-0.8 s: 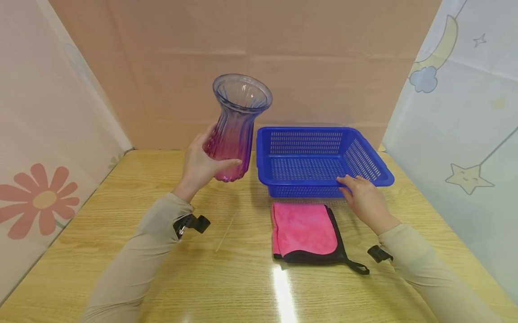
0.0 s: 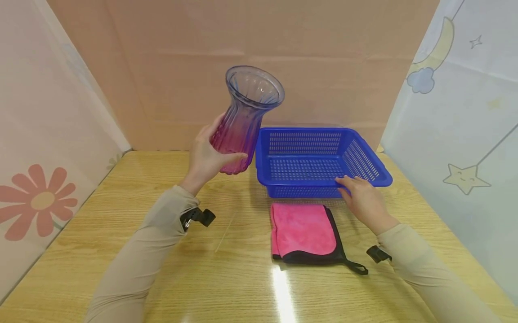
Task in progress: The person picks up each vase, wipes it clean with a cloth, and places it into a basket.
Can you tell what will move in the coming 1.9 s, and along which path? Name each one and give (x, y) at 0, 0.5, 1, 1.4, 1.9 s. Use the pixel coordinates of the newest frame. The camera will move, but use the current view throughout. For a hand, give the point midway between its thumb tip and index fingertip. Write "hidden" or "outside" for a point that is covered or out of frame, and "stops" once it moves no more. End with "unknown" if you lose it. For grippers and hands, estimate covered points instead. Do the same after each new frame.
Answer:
blue and pink glass vase: (244, 121) (253, 114) (266, 111) (278, 106) (290, 106)
left hand: (239, 132) (248, 125) (258, 123) (267, 118) (277, 117)

